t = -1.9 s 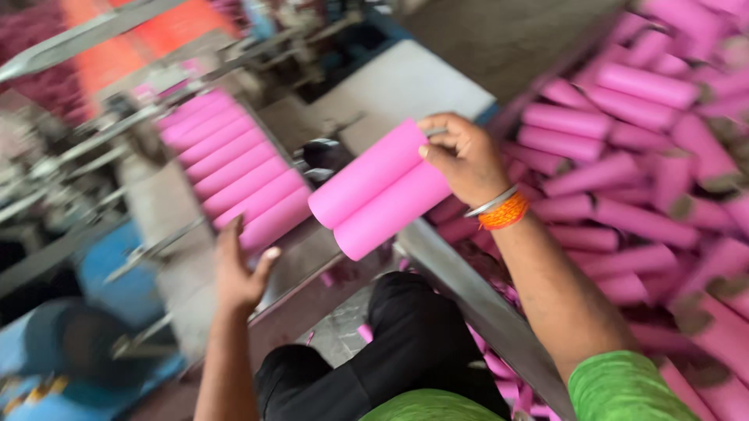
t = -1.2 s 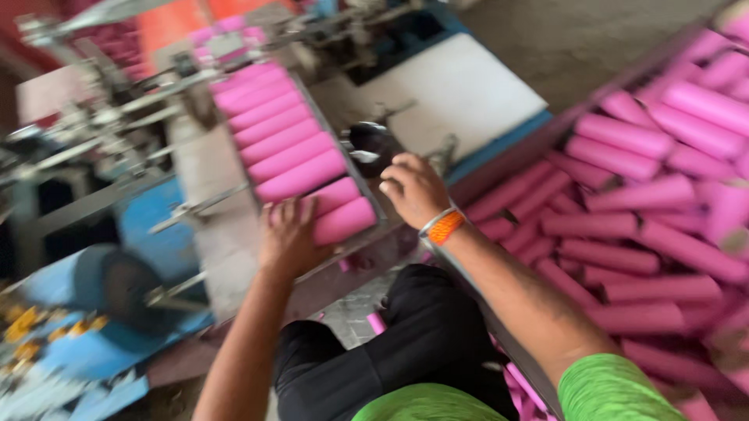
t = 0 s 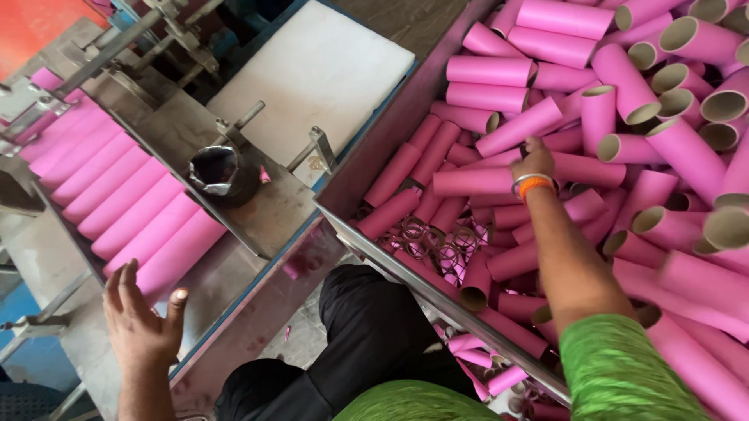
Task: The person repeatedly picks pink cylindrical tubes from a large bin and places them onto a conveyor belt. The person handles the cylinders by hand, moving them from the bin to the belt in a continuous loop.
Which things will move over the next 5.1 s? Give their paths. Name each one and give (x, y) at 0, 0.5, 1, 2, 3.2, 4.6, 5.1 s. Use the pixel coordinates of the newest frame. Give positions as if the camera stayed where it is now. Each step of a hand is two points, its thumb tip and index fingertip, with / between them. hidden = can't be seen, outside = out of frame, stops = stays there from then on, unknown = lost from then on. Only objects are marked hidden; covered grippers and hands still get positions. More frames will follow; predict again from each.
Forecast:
pair of pink tubes: (486, 178) (457, 193) (348, 136) (188, 265) (144, 231) stops
pair of pink tubes: hidden hidden hidden hidden (432, 173) (216, 255) (160, 250)
left hand: (187, 289)/(131, 263) (199, 286)/(141, 264) (167, 286)/(128, 255) (193, 290)/(132, 263) (155, 295)/(98, 270) (240, 299)/(186, 251) (199, 289)/(132, 268)
right hand: (513, 158)/(523, 139) (481, 185)/(483, 162) (357, 133)/(351, 104) (549, 217)/(561, 207) (475, 145)/(475, 120) (349, 175)/(350, 168) (525, 193)/(541, 177)

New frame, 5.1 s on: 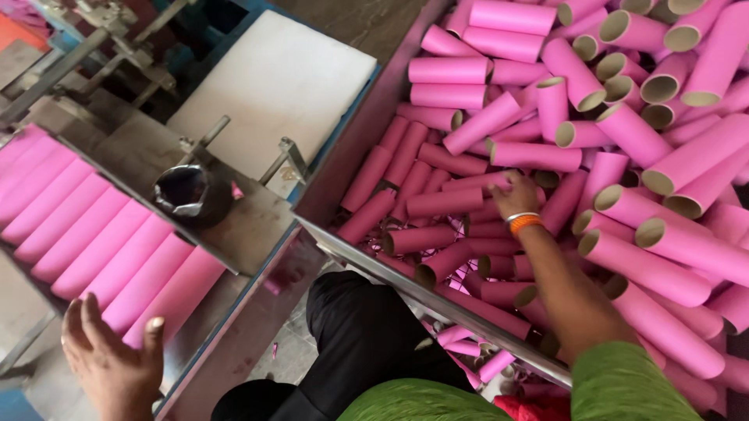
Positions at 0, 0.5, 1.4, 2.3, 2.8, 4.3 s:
pair of pink tubes: (456, 196) (474, 192) (221, 250) (47, 369) (133, 284) (72, 242)
right hand: (489, 186)/(502, 170) (506, 176)/(518, 164) (273, 176)/(261, 151) (243, 206)/(235, 195) (478, 234)/(476, 213) (466, 130)/(458, 119)

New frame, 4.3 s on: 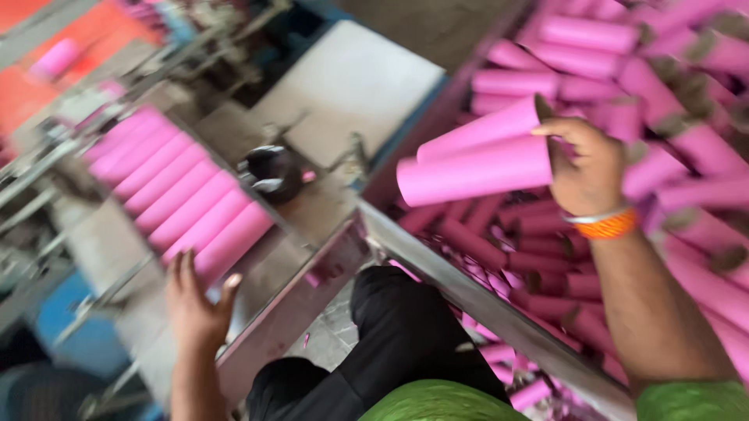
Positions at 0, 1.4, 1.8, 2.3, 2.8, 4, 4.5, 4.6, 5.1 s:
pair of pink tubes: (480, 152) (220, 229) stops
pair of pink tubes: hidden hidden hidden (431, 219) (412, 146) (242, 245) (223, 227) stops
left hand: (237, 278)/(187, 251) (239, 273)/(184, 236) (239, 270)/(189, 237) (237, 267)/(189, 240) (222, 269)/(181, 248) (277, 267)/(244, 218) unknown
right hand: (540, 145)/(533, 134) (467, 226)/(461, 210) (446, 216)/(439, 198) (453, 190)/(448, 181) (458, 112)/(457, 90) (441, 202)/(441, 192) (639, 238)/(647, 226) (641, 230)/(643, 225) (648, 231)/(644, 215)

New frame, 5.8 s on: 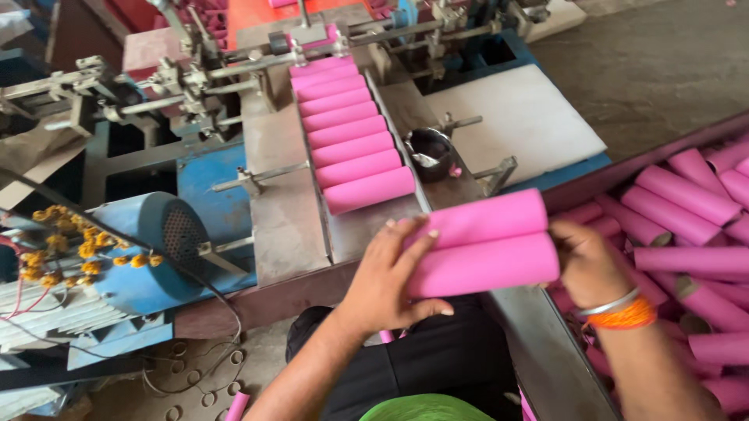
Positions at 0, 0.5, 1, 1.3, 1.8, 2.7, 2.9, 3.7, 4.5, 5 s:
single pink tube: (480, 264) (443, 270) (371, 205) (365, 158) stops
pair of pink tubes: (482, 234) (507, 269) (514, 260) (495, 235) (438, 213) (371, 194) (384, 190) (368, 153) stops
pair of pink tubes: hidden hidden hidden hidden hidden hidden hidden hidden (648, 179) (393, 193)
left hand: (443, 311)/(428, 237) (401, 301)/(400, 249) (364, 226)/(356, 183) (357, 235)/(338, 191) (359, 238)/(330, 186) (363, 234)/(361, 177) (369, 224)/(358, 168) (365, 207)/(343, 171) (365, 201)/(341, 170) (387, 226)/(367, 168)
right hand: (542, 247)/(532, 244) (564, 276)/(560, 276) (602, 246)/(584, 251) (570, 217)/(552, 223) (496, 185)/(486, 200) (628, 260)/(624, 270) (594, 284)/(606, 284) (516, 262)/(513, 258) (683, 180)/(690, 171) (422, 167)/(425, 161)

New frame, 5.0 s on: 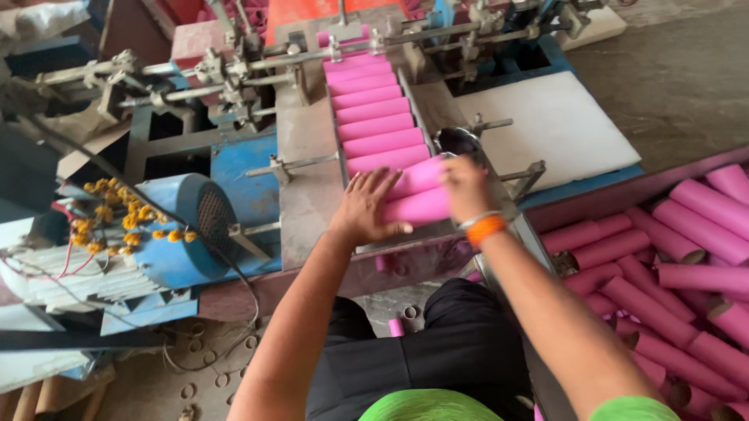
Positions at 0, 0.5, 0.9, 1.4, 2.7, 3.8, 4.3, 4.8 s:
pair of pink tubes: (415, 193) (404, 190) (397, 171) stops
pair of pink tubes: hidden hidden (744, 341) (728, 339) (492, 204) (402, 158) stops
left hand: (407, 224)/(391, 167) (390, 226)/(385, 172) (367, 212)/(352, 173) unknown
right hand: (446, 168)/(449, 162) (595, 272)/(601, 270) outside outside (537, 189)/(541, 163) (636, 352)/(661, 341) (603, 334)/(634, 332) (608, 327)/(632, 313)

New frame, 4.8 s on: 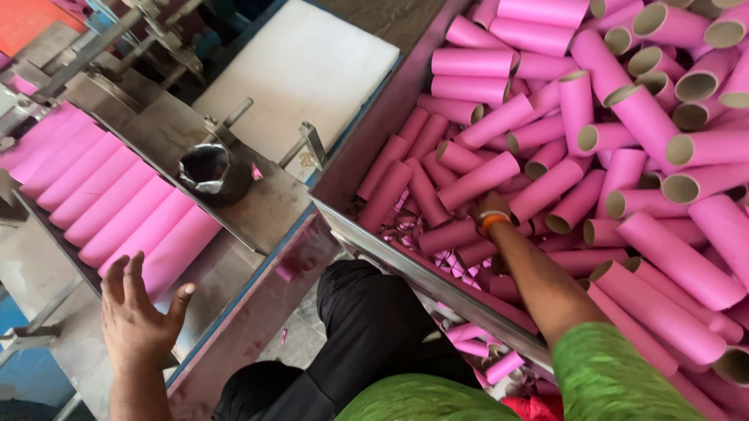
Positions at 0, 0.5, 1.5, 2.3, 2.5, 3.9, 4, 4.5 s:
pair of pink tubes: hidden (466, 200) (245, 222) (189, 263) (144, 239) stops
left hand: (194, 284)/(137, 253) (197, 284)/(142, 253) (209, 302)/(135, 252) (216, 292)/(161, 250) (206, 291)/(151, 258) (211, 305)/(138, 254) (228, 304)/(153, 250) (220, 300)/(165, 247)
right hand: (471, 212)/(481, 188) (482, 163)/(495, 132) (265, 183)/(257, 165) (467, 210)/(470, 191) (440, 253)/(438, 238) (236, 237)/(220, 198) (225, 252)/(206, 221) (435, 167)/(441, 152)

